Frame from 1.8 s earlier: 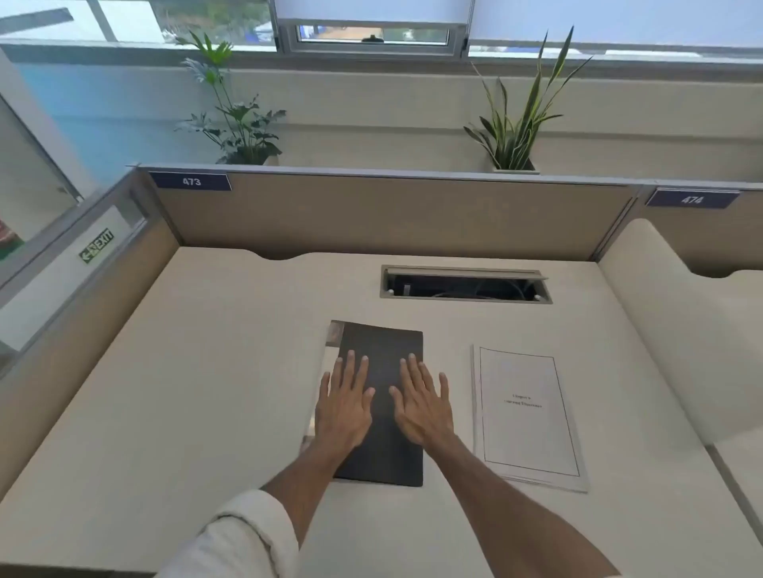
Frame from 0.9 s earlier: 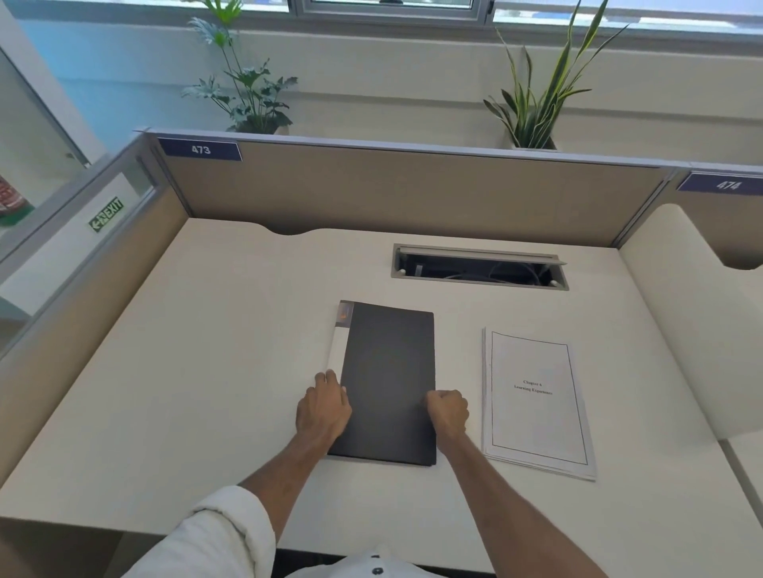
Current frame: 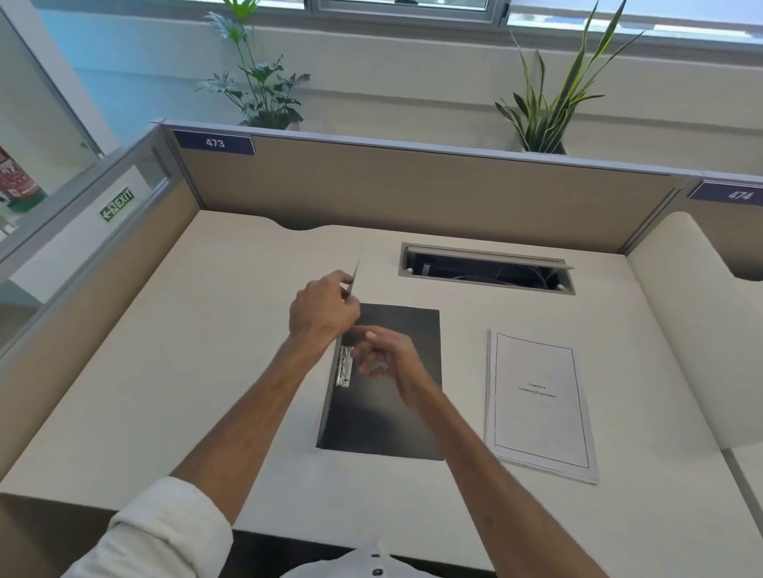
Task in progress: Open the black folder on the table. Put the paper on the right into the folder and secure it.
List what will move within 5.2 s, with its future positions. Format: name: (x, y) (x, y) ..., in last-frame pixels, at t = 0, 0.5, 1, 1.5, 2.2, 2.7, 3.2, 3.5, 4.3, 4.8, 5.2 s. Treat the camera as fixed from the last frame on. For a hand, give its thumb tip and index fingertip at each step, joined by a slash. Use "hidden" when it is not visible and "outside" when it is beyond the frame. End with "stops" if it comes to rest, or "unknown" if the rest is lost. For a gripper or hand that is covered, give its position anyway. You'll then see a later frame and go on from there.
black folder: (379, 381) (333, 369) (327, 369) stops
left hand: (354, 296)/(349, 277) (250, 341)/(232, 298) (250, 357)/(231, 330) (267, 364)/(262, 333) (339, 378)/(335, 334) (340, 381)/(337, 335) (342, 371)/(339, 335) (333, 369)/(341, 357) (341, 335)/(350, 327) (346, 338)/(350, 314) (432, 360)/(430, 332)
right hand: (367, 336)/(348, 334) (361, 414)/(366, 371) (358, 414)/(364, 376) (361, 404)/(366, 371) (385, 360)/(395, 335) (385, 361)/(396, 335) (386, 361)/(396, 336) (386, 361)/(396, 336) (386, 361)/(397, 335) (389, 357)/(398, 332) (475, 375)/(485, 347)

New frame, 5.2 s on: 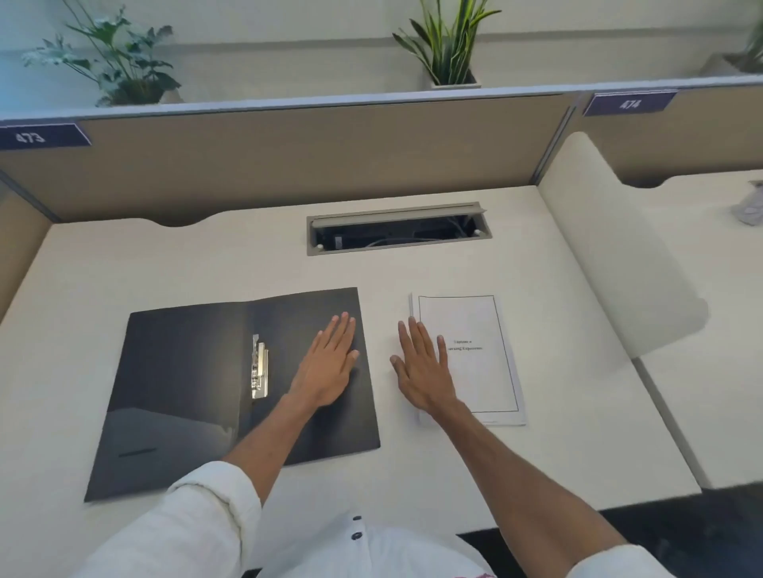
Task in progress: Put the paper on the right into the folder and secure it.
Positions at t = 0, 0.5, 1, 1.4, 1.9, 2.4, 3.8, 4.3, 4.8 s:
stack of white printed paper: (467, 358) (467, 358) (470, 360) (471, 357) (472, 354) (391, 347) (309, 373) stops
left hand: (352, 347)/(347, 316) (433, 354)/(425, 324) (427, 350)/(418, 339) (422, 353)/(416, 344) (412, 356)/(415, 360) (327, 362)/(339, 347) (247, 412)/(258, 395) (247, 415)/(258, 401) (248, 427)/(256, 428)
right hand: (399, 352)/(406, 319) (486, 348)/(494, 318) (509, 343)/(519, 342) (504, 348)/(520, 336) (510, 346)/(508, 341) (431, 344)/(431, 340) (351, 360)/(352, 358) (367, 375)/(365, 360) (362, 377)/(363, 365)

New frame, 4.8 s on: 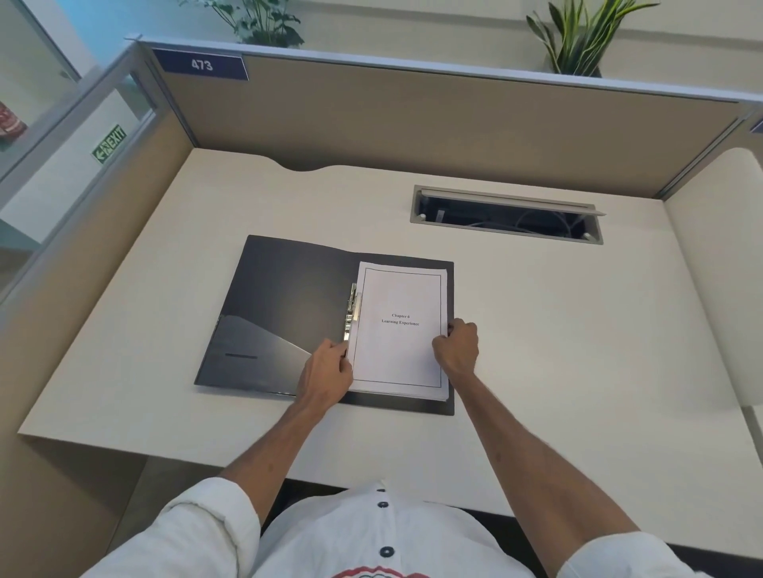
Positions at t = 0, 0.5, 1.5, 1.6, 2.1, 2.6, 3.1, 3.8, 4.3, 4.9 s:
left hand: (338, 360)/(344, 364) (339, 363)/(348, 359) (375, 388)/(374, 333) (372, 386)/(371, 333) (365, 386)/(366, 334) (365, 393)/(377, 345) (363, 380)/(371, 335) (350, 364)/(344, 351) (352, 368)/(347, 353) (350, 369)/(348, 358)
right hand: (449, 344)/(449, 334) (448, 346)/(448, 341) (407, 276)/(403, 258) (407, 280)/(404, 266) (405, 277)/(405, 265) (402, 275)/(400, 262) (414, 270)/(409, 255) (457, 361)/(455, 355) (450, 366)/(448, 362) (453, 366)/(450, 363)

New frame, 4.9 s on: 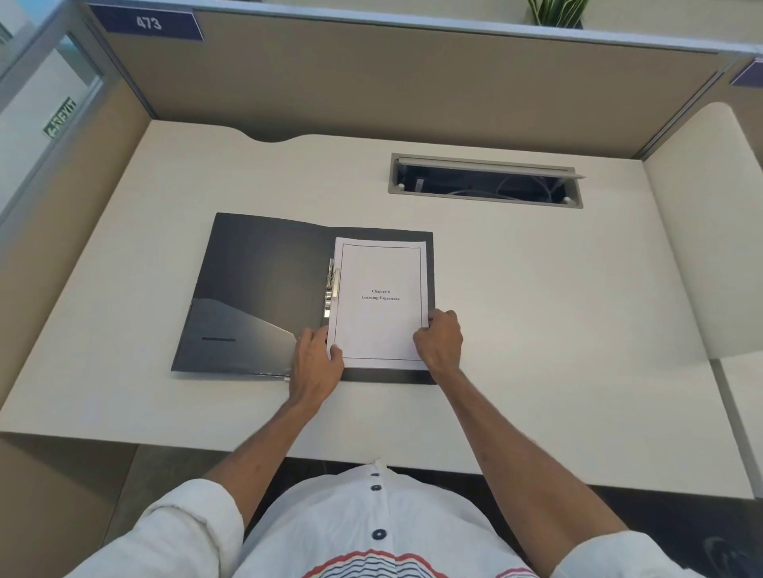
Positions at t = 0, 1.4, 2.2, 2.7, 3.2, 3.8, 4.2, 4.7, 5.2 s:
left hand: (332, 346)/(330, 335) (319, 276)/(330, 252) (324, 270)/(334, 255) (330, 282)/(331, 277) (318, 294)/(324, 280) (330, 308)/(309, 274) (319, 306)/(303, 277) (244, 312)/(222, 281) (190, 308)/(196, 302)
right hand: (435, 337)/(432, 335) (374, 311)/(370, 279) (374, 311)/(370, 279) (376, 311)/(371, 280) (374, 312)/(370, 280) (374, 312)/(369, 280) (375, 311)/(369, 279) (324, 321)/(308, 287) (257, 328)/(255, 295)

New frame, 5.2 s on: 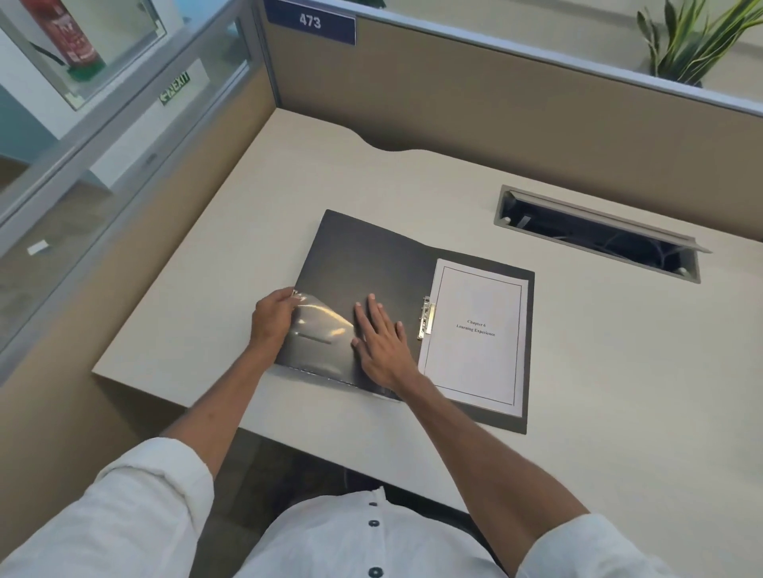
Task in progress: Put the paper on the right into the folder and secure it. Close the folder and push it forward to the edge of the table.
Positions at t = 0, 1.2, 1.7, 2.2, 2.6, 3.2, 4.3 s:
black folder: (405, 319) (485, 334) (479, 338) (479, 339) (461, 325) (433, 281) (441, 216)
left hand: (298, 301)/(301, 294) (475, 346)/(475, 321) (470, 371)/(468, 335) (468, 380)/(463, 334) (447, 367)/(442, 320) (418, 312)/(415, 272) (419, 235)/(422, 202)
right hand: (358, 336)/(360, 302) (555, 333)/(545, 354) (537, 388)/(543, 354) (503, 378)/(519, 340) (477, 360)/(491, 325) (447, 308)/(460, 276) (446, 233)/(461, 209)

